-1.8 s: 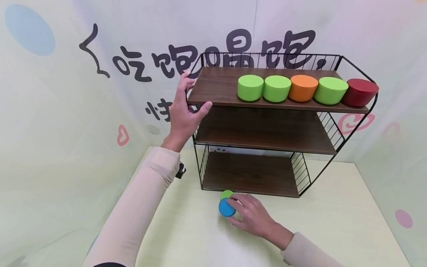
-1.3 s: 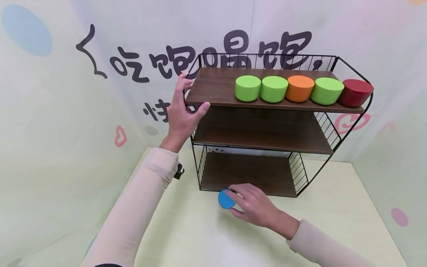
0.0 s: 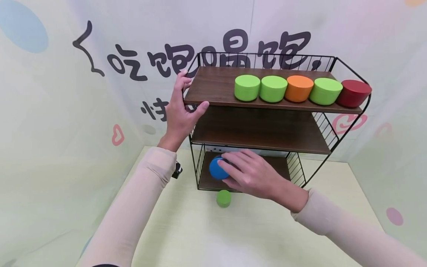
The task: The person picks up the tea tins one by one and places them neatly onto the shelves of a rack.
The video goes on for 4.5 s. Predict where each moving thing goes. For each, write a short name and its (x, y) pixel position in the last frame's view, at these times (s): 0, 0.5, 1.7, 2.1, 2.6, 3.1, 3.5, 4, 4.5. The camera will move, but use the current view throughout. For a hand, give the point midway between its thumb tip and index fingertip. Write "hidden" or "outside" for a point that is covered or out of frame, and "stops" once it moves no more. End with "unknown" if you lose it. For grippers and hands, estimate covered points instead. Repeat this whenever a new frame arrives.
blue round tea tin: (219, 168) (218, 146) (217, 87) (221, 82) (223, 85) stops
right hand: (215, 172) (213, 151) (212, 92) (214, 84) (216, 85) (218, 87) (225, 83) (240, 121) (230, 159)

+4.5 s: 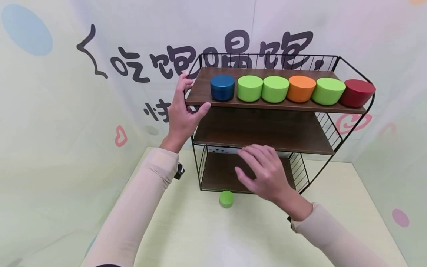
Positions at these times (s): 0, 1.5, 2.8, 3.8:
right hand: (231, 160) (222, 193) (220, 197) (219, 198)

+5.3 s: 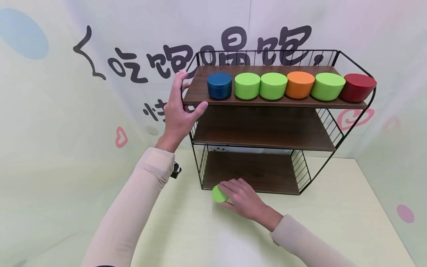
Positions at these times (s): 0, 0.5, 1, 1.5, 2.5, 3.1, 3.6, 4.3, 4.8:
green round tea tin: (220, 194) (219, 183) (218, 171) (213, 154) (199, 100) (194, 81) (195, 82) (196, 82) (197, 85)
right hand: (213, 195) (213, 184) (213, 174) (207, 159) (192, 103) (187, 82) stops

